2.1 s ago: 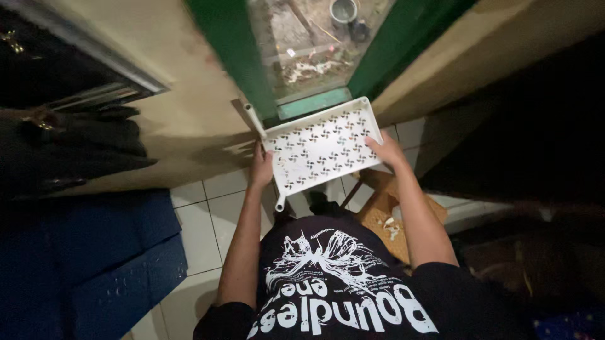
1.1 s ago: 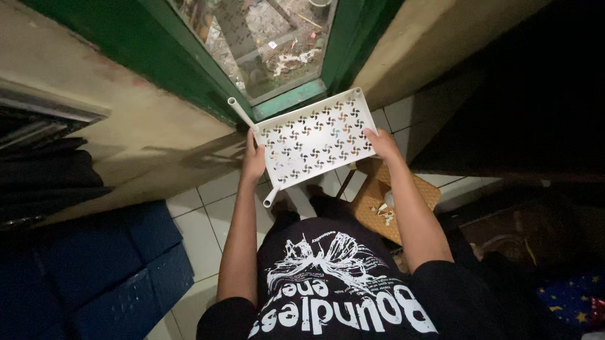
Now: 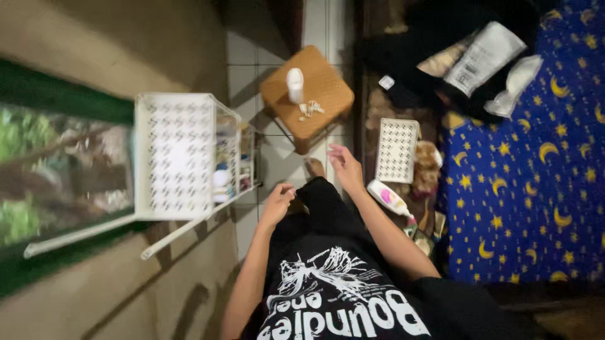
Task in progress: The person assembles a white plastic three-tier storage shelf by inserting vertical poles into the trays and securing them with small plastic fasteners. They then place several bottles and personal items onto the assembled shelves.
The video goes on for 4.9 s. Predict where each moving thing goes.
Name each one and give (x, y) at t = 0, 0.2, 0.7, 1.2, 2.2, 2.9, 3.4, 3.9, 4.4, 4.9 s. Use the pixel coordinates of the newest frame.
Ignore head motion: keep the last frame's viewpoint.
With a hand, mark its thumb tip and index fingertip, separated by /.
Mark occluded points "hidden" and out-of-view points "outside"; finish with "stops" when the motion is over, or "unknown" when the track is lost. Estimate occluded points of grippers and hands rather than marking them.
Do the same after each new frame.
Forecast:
white plastic pole: hidden hidden hidden hidden (414, 147) (419, 135) (406, 141) (390, 133) (295, 139) (232, 101)
white plastic pole: hidden hidden hidden hidden hidden (427, 139) (396, 158) (362, 145) (258, 188) (223, 180)
left hand: (291, 193)/(292, 190) (328, 177)/(328, 174) (387, 161)/(385, 159) (388, 152)/(383, 145) (387, 159)/(383, 154) (393, 149)/(391, 146) (394, 143)/(395, 145) (362, 135)/(363, 133) (250, 168)/(247, 159) (225, 156)/(222, 158)
right hand: (332, 159)/(332, 147) (380, 171)/(382, 163) (414, 181)/(415, 180) (413, 159)/(422, 150) (416, 165)/(419, 162) (416, 148)/(424, 144) (398, 152)/(400, 152) (392, 140)/(382, 144) (292, 142)/(284, 133) (230, 108)/(227, 111)

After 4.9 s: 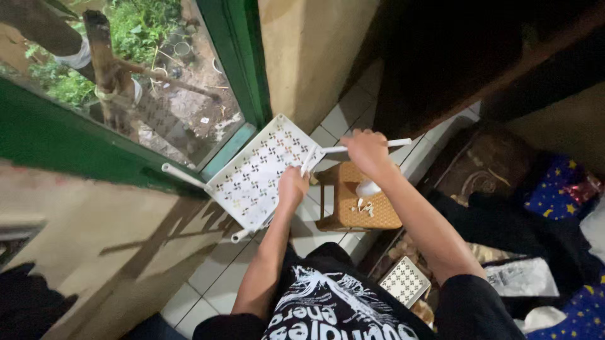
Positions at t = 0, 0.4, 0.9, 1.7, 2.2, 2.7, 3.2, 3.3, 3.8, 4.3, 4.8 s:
white plastic pole: (366, 145) (361, 131) (337, 132) (351, 146) stops
white plastic pole: (289, 187) (293, 191) (293, 186) (295, 157) (268, 150) (307, 114) (304, 111) (301, 105) (294, 108) stops
left hand: (307, 173)/(302, 172) (308, 176)/(301, 173) (306, 172)/(302, 171) (303, 160)/(304, 162) (262, 146)/(271, 139) (269, 166)/(259, 154) stops
right hand: (356, 148)/(350, 148) (344, 140)/(346, 142) (330, 146)/(332, 147) (313, 138)/(313, 135) (286, 163)/(273, 149) (297, 123)/(298, 121) (293, 120)/(293, 118) (292, 119)/(295, 118) (285, 123)/(290, 126) (286, 126)/(290, 128) (284, 124)/(287, 125)

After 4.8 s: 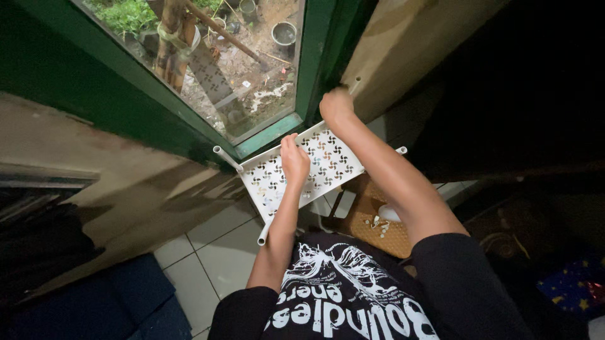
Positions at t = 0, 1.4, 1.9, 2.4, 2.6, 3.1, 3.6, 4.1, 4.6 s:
white perforated plastic tray: hidden (390, 298) (390, 298) (390, 298) (386, 294) (399, 291) (419, 291) (404, 242) (358, 194)
white plastic pole: (342, 98) (411, 89) (411, 89) (411, 89) (411, 89) (411, 89) (411, 89) (411, 89) hidden
left hand: (299, 148)/(296, 134) (421, 250)/(428, 248) (423, 306)/(425, 302) (409, 287)/(410, 279) (407, 282)/(408, 274) (429, 284)/(422, 275) (439, 266)/(433, 254) (374, 274)/(369, 251) (306, 272)/(298, 248)
right hand: (329, 107)/(330, 109) (420, 278)/(424, 271) (426, 334)/(426, 330) (397, 329)/(397, 332) (395, 324)/(393, 330) (404, 333)/(403, 335) outside (487, 298)/(493, 286) (454, 226)/(458, 213)

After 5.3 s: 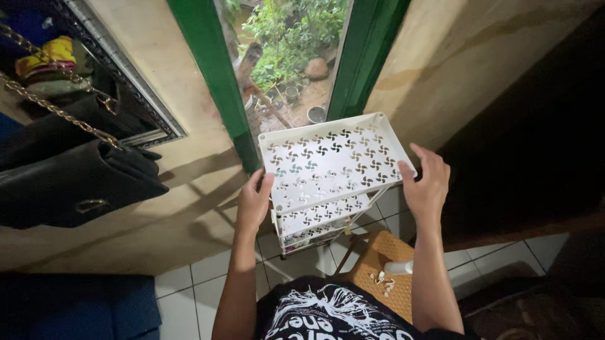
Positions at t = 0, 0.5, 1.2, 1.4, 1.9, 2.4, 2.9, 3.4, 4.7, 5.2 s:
left hand: (272, 174)/(269, 168) (265, 195)/(268, 178) (279, 218)/(279, 212) (279, 217)/(278, 212) (259, 207)/(262, 191) (251, 164)/(244, 151) (249, 163)/(246, 154) (248, 162)/(244, 153) (239, 165)/(235, 150) (390, 175)/(394, 151)
right hand: (399, 164)/(411, 147) (318, 201)/(310, 196) (315, 204)/(303, 201) (315, 204)/(304, 202) (301, 210)/(296, 199) (256, 149)/(245, 141) (256, 149)/(253, 143) (254, 150)/(251, 143) (257, 158)/(241, 139) (432, 160)/(432, 148)

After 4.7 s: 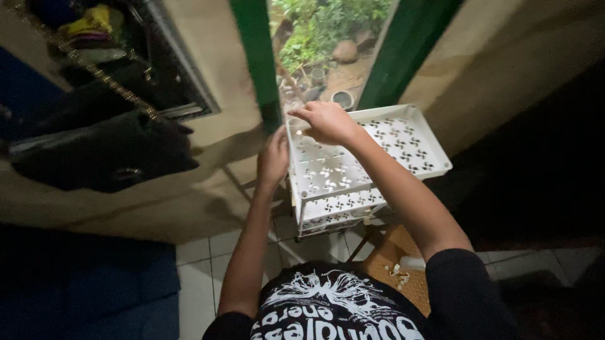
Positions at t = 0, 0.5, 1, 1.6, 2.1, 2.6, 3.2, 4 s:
white perforated plastic tray: (367, 151) (391, 145) (378, 146) (376, 149) (375, 150) (375, 152) (373, 148) (362, 139)
left hand: (284, 140)/(282, 124) (442, 166)/(451, 142) (440, 172)/(460, 157) (439, 178)/(460, 162) (442, 181)/(457, 165) (438, 186)/(458, 166) (450, 180)/(450, 160) (408, 99)/(418, 91)
right hand: (305, 134)/(292, 113) (485, 159)/(487, 146) (450, 173)/(453, 165) (450, 177)/(454, 174) (449, 181)/(453, 177) (449, 181)/(462, 169) (463, 175)/(459, 158) (417, 108)/(418, 101)

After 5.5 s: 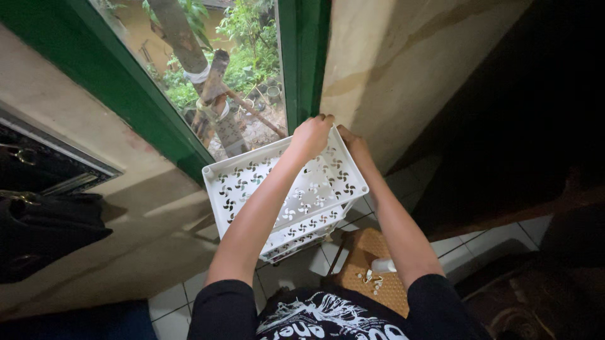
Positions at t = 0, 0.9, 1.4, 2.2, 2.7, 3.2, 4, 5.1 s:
white perforated plastic tray: (285, 182) (282, 189) (279, 193) (277, 193) (293, 187) (288, 199) (282, 193) (295, 185)
left hand: (321, 134)/(328, 126) (317, 139)/(324, 129) (314, 144)/(322, 130) (309, 144)/(314, 135) (301, 157)/(304, 132) (246, 215)/(229, 189) (214, 214)/(203, 194) (338, 326)/(346, 306)
right hand: (337, 143)/(334, 139) (332, 148)/(330, 137) (330, 139)/(325, 144) (321, 150)/(319, 144) (349, 155)/(346, 139) (347, 177)/(347, 155) (340, 173)/(336, 154) (393, 292)/(397, 280)

